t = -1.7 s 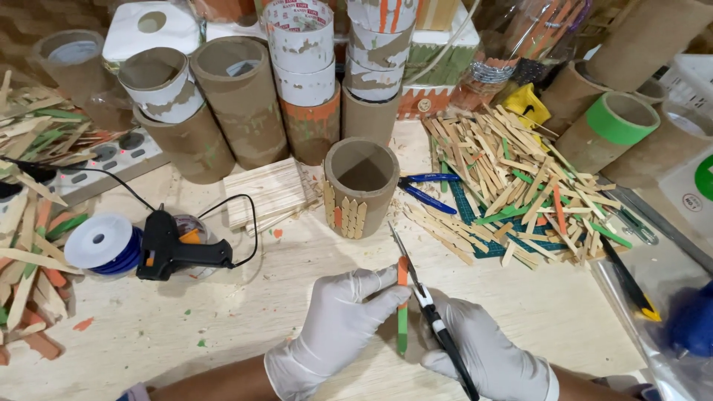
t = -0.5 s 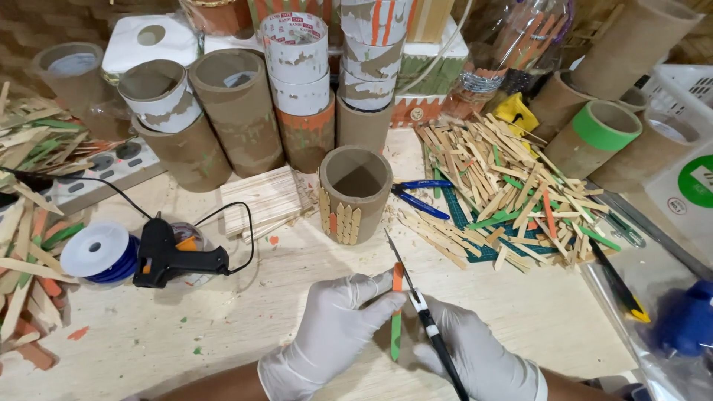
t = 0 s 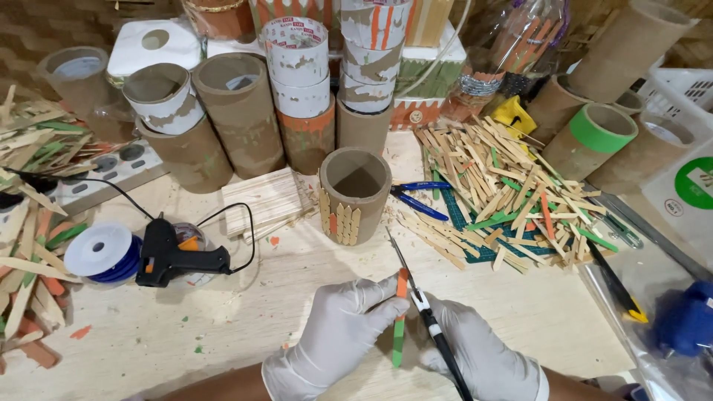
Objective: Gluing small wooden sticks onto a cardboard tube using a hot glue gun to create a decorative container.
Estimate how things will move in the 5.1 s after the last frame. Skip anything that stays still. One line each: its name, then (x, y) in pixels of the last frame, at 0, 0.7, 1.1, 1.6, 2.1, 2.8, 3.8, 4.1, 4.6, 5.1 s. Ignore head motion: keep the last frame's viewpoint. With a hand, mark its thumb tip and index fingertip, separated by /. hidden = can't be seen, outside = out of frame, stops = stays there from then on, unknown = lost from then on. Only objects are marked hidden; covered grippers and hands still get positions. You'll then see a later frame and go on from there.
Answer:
black and white scissors: (422, 304) (429, 294) (427, 304) (422, 320) (420, 320) (425, 316) (487, 270) (486, 260) (457, 271) (455, 260)
orange and green painted stick: (400, 312) (388, 280) (399, 278) (391, 319) (392, 317) (393, 313) (426, 300) (427, 313) (401, 280) (409, 279)
left hand: (404, 305)/(405, 287) (392, 292)/(399, 294) (394, 289)/(398, 296) (404, 309)/(401, 299) (401, 304)/(400, 300) (400, 303)/(398, 293) (405, 286)/(408, 288) (423, 329)/(415, 320) (404, 295)/(404, 289) (384, 274)/(383, 258)
right hand: (426, 354)/(412, 325) (416, 332)/(421, 330) (409, 344)/(418, 341) (429, 376)/(416, 353) (424, 372)/(422, 360) (404, 359)/(417, 351) (447, 304)/(451, 294) (445, 296)/(446, 274) (418, 314)/(427, 297) (427, 315)/(442, 340)

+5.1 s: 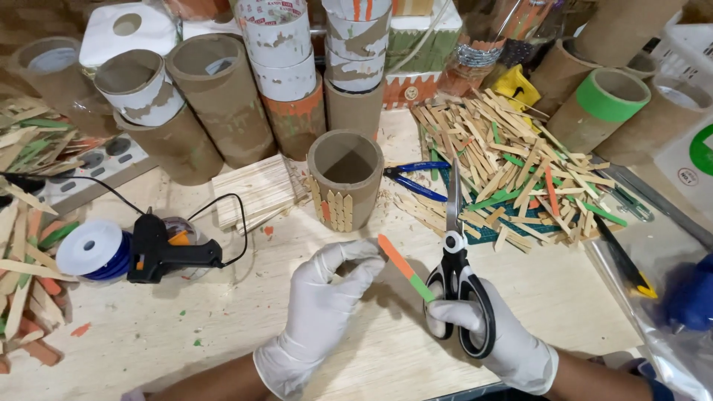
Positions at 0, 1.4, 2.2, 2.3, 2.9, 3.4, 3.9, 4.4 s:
black and white scissors: (453, 247) (447, 248) (460, 259) (452, 264) (465, 240) (424, 294) (418, 295) (418, 287)
orange and green painted stick: (405, 268) (403, 283) (406, 295) (410, 303) (376, 226) (383, 253) (391, 267) (393, 257)
left hand: (379, 265)/(378, 248) (371, 271)/(374, 259) (363, 246)/(372, 249) (364, 252)/(387, 266) (358, 248)/(372, 242) (376, 272)/(379, 282) (380, 285)/(386, 278) (383, 275)/(391, 262)
right hand: (425, 306)/(442, 331) (441, 320)/(452, 325) (450, 318)/(462, 308) (453, 318)/(471, 314) (454, 294)/(455, 276) (448, 357)/(431, 343) (433, 355)/(430, 347) (418, 326)/(427, 333)

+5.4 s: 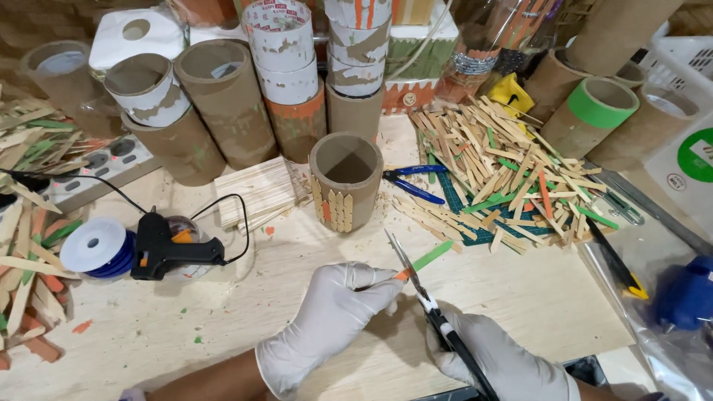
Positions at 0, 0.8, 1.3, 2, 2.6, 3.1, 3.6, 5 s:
black and white scissors: (429, 304) (432, 312) (431, 317) (435, 322) (431, 300) (484, 226) (478, 221) (476, 223)
orange and green painted stick: (408, 272) (409, 282) (410, 285) (415, 294) (415, 277) (393, 258) (389, 260) (138, 186)
black glue gun with orange trigger: (168, 247) (168, 247) (168, 247) (168, 247) (168, 247) (168, 247) (168, 247) (172, 222)
left hand: (402, 282)/(394, 312) (405, 293)/(401, 317) (404, 295)/(401, 321) (410, 304)/(403, 335) (415, 285)/(409, 312) (378, 263)/(396, 254) (370, 269)/(385, 252) (125, 206)/(114, 187)
right hand: (435, 306)/(447, 312) (442, 304)/(438, 311) (437, 316)/(438, 321) (444, 376)/(435, 360) (428, 333)/(417, 317) (482, 254)/(501, 262) (490, 233)/(501, 217) (209, 245)/(205, 202)

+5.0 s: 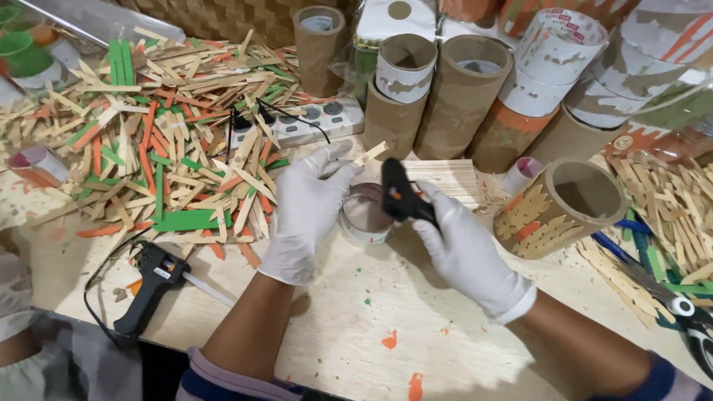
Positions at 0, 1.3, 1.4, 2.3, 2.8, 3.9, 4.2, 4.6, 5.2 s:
orange and green painted stick: (372, 153) (400, 195) (401, 194) (397, 197) (394, 194) (477, 277) (525, 334) (657, 298) (653, 271)
cardboard tube decorated with sticks: (557, 208) (557, 208) (557, 208) (557, 208) (557, 208) (557, 208) (557, 208) (572, 215) (563, 229)
black glue gun with orange trigger: (403, 196) (456, 208) (457, 207) (454, 208) (449, 217) (380, 209) stops
left hand: (358, 166)/(350, 146) (384, 208)/(382, 179) (383, 209)/(381, 180) (381, 208)/(378, 178) (381, 205)/(372, 168) (465, 239)/(476, 235) (527, 296)/(568, 300) (569, 245)/(607, 200) (569, 225)/(564, 210)
right hand: (411, 226)/(417, 185) (452, 231)/(460, 246) (451, 229)/(460, 245) (452, 232)/(457, 244) (448, 229)/(454, 226) (497, 277)/(490, 278) (534, 347)/(531, 336) (654, 311)/(642, 304) (648, 288)/(652, 276)

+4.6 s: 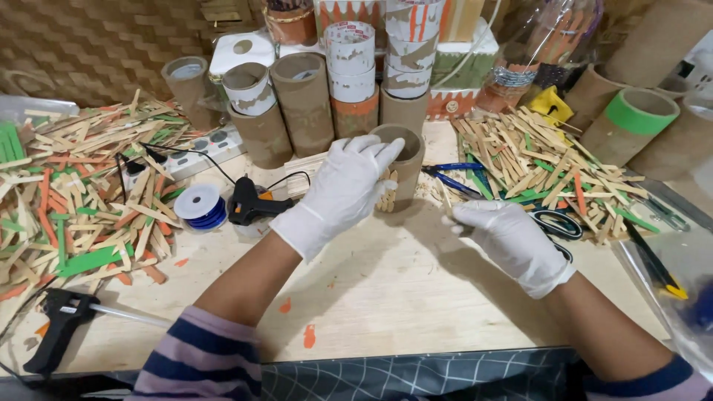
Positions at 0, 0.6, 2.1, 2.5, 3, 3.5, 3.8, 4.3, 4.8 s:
orange and green painted stick: (448, 206) (448, 189) (397, 183) (398, 187) (408, 189) (407, 192) stops
cardboard tube decorated with sticks: (397, 167) (404, 182) (393, 186) (392, 185) (396, 187) stops
left hand: (390, 188)/(399, 147) (394, 175)/(388, 165) (366, 185)/(368, 183) (401, 185)/(381, 175) (400, 186)/(378, 179) (401, 187)/(378, 180) (402, 189)/(379, 179) (400, 188)/(379, 175) (405, 191)/(384, 173)
right hand: (447, 215)/(442, 214) (448, 202)/(451, 193) (417, 181)/(405, 177) (416, 181)/(408, 181) (424, 181)/(415, 176) (416, 188)/(422, 181) (415, 187)/(424, 185) (417, 191)/(425, 189) (415, 195)/(429, 192)

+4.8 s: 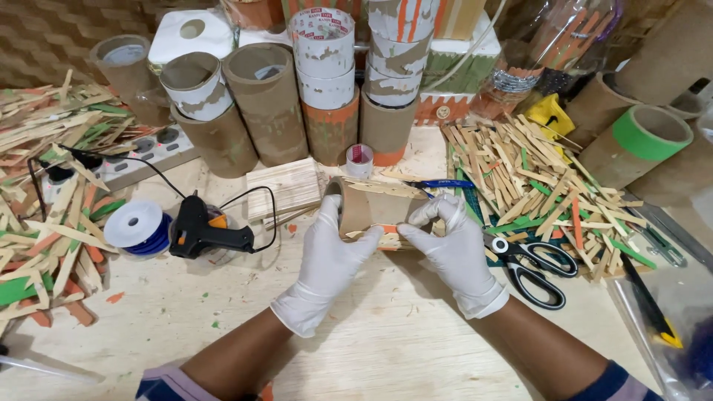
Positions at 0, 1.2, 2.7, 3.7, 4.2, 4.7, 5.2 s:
orange and green painted stick: (389, 229) hidden (381, 240) (359, 235) (358, 240) hidden hidden
cardboard tube decorated with sticks: (381, 212) (381, 222) (381, 215) (359, 196) (363, 204) (362, 220) (320, 225)
plain notched wooden stick: hidden hidden hidden (488, 155) (469, 195) (433, 213) (165, 142)
left hand: (386, 227)/(362, 201) (349, 252)/(379, 242) (381, 224)/(371, 199) (347, 218)/(346, 203) (347, 223)/(350, 214) (392, 223)/(393, 190) (112, 142)/(114, 145)
right hand: (398, 229)/(414, 226) (466, 180)/(461, 210) (445, 231)/(456, 230) (487, 175)/(488, 163) (487, 174)/(484, 175) (436, 231)/(435, 222) (282, 249)/(285, 204)

